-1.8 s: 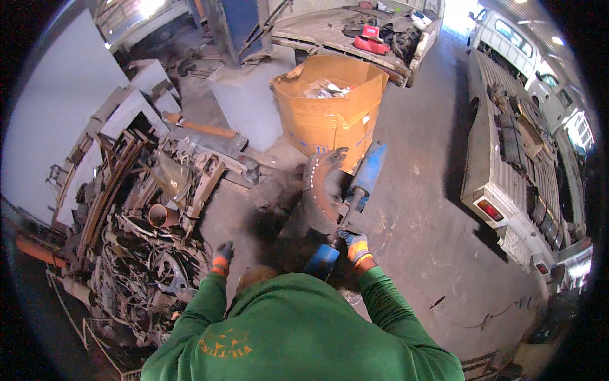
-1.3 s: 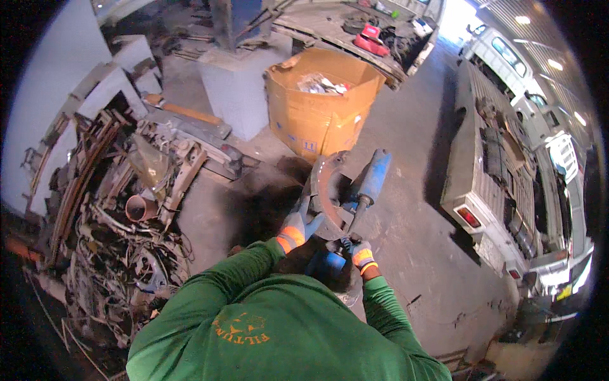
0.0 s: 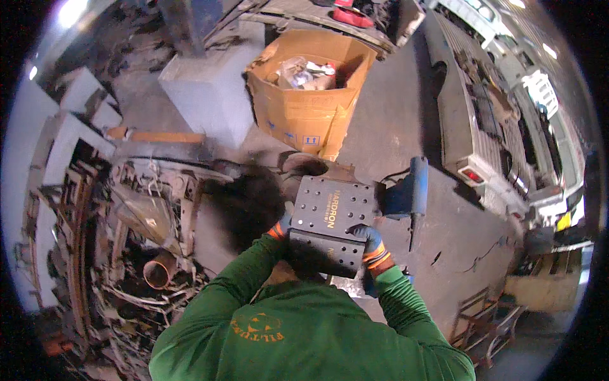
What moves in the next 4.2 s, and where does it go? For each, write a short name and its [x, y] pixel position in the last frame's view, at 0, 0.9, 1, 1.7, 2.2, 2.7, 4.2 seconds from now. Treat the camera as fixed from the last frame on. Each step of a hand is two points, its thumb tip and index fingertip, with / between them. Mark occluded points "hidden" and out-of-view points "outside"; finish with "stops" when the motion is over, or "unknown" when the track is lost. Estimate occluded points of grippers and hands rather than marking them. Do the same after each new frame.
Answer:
curved rusty brake shoe with riveted lining: [329, 227] [355, 241] [351, 241] [371, 235] [385, 240] [368, 235] [362, 235]
left hand: [293, 204]/[316, 202] [327, 259]/[331, 240] [320, 258]/[329, 239] [344, 239]/[366, 225] [363, 247]/[384, 234] [351, 246]/[356, 227] [347, 200]/[351, 196]
right hand: [357, 232]/[351, 227] [329, 288]/[329, 271] [338, 291]/[337, 276] [364, 308]/[359, 298] [411, 289]/[405, 284] [404, 226]/[396, 227] [409, 238]/[407, 235]

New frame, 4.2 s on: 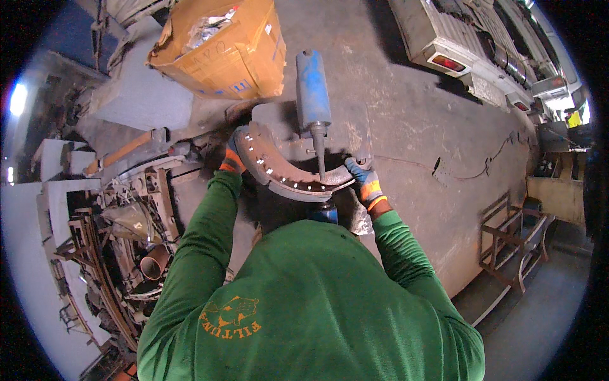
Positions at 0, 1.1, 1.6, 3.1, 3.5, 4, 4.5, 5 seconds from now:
curved rusty brake shoe with riveted lining: [284, 174] [287, 174] [285, 170] [287, 178] [301, 181] [301, 177] [306, 168] [305, 167]
left hand: [255, 141]/[260, 135] [247, 133]/[258, 131] [248, 136]/[257, 134] [247, 146]/[254, 142] [257, 143]/[265, 135] [260, 257]/[262, 251] [245, 287]/[246, 281] [256, 278]/[256, 277]
right hand: [348, 161]/[350, 157] [352, 161]/[352, 159] [351, 146]/[349, 146] [357, 150]/[355, 151] [367, 154]/[360, 152] [367, 150]/[360, 149] [369, 150]/[362, 148] [367, 145]/[356, 149]

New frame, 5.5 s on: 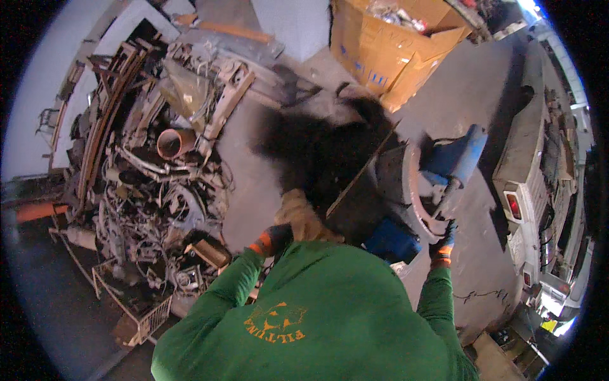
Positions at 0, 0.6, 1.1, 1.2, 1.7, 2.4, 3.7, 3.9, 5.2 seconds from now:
curved rusty brake shoe with riveted lining: [407, 197] [398, 190] [406, 192] [410, 194] [417, 197] [406, 195] [434, 243] [438, 231] [376, 187]
left hand: [292, 239]/[294, 233] [298, 226]/[300, 223] [280, 252]/[281, 249] [279, 256]/[281, 253] [284, 222]/[285, 220] [314, 203]/[316, 172] [442, 264]/[461, 252] [442, 253]/[465, 239] [397, 142]/[402, 145]
right hand: [453, 223]/[443, 216] [445, 217]/[436, 213] [450, 218]/[438, 210] [452, 218]/[439, 210] [447, 230]/[455, 221] [469, 240]/[479, 233] [321, 264]/[314, 267] [310, 262]/[308, 264] [443, 218]/[435, 210]

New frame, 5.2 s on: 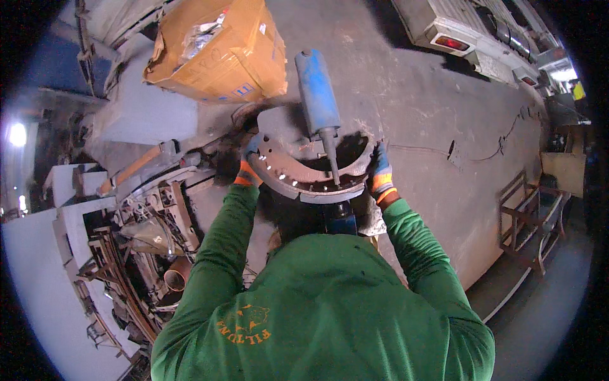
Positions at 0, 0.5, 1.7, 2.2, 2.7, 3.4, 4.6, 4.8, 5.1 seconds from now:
curved rusty brake shoe with riveted lining: [306, 179] [317, 185] [314, 186] [329, 184] [321, 180] [330, 179] [329, 178] [329, 180] [347, 188]
left hand: [266, 146]/[274, 140] [259, 156]/[268, 148] [256, 156]/[268, 145] [270, 154]/[280, 149] [266, 151]/[275, 146] [268, 154]/[280, 148] [278, 160]/[278, 149] [271, 161]/[278, 154] [281, 164]/[286, 160]
right hand: [379, 145]/[369, 144] [374, 154]/[377, 133] [385, 139]/[375, 138] [388, 142]/[382, 136] [379, 144]/[364, 141] [385, 135]/[372, 136] [382, 135]/[372, 134] [382, 135]/[371, 134] [390, 136]/[380, 134]

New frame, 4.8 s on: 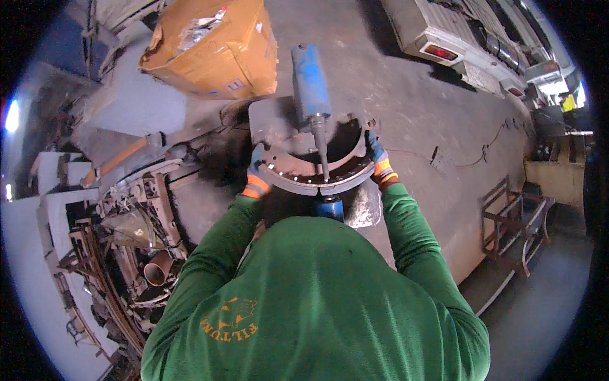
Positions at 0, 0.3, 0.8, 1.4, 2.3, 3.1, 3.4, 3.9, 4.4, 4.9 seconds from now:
curved rusty brake shoe with riveted lining: [318, 176] [331, 183] [321, 177] [336, 176] [336, 178] [341, 176] [339, 171] [347, 169] [348, 170] [348, 174]
left hand: [263, 154]/[270, 148] [271, 159]/[276, 155] [268, 153]/[274, 144] [268, 162]/[281, 164] [268, 157]/[282, 162] [273, 158]/[283, 162] [274, 155]/[279, 159] [283, 151]/[291, 158] [281, 165]/[287, 169] [283, 159]/[291, 161]
right hand: [372, 133]/[361, 132] [379, 134]/[369, 133] [378, 134]/[368, 130] [370, 123]/[364, 116] [372, 129]/[367, 120] [373, 127]/[368, 118] [370, 116]/[360, 113] [373, 113]/[368, 106] [364, 110]/[359, 105] [377, 120]/[368, 119]

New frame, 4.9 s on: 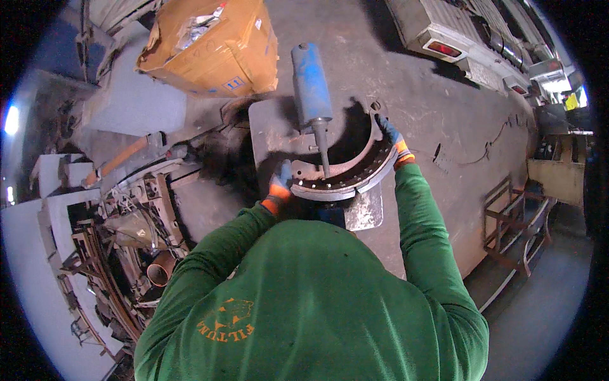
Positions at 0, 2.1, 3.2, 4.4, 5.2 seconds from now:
curved rusty brake shoe with riveted lining: [351, 175] [362, 160] [358, 163] [361, 163] [363, 152]
left hand: [285, 162]/[293, 164] [314, 178]/[305, 169] [299, 175]/[298, 167] [303, 169]/[301, 168] [305, 173]/[302, 163]
right hand: [380, 120]/[371, 119] [379, 139]/[377, 130] [378, 143]/[380, 135] [380, 140]/[384, 136] [376, 130]/[377, 120]

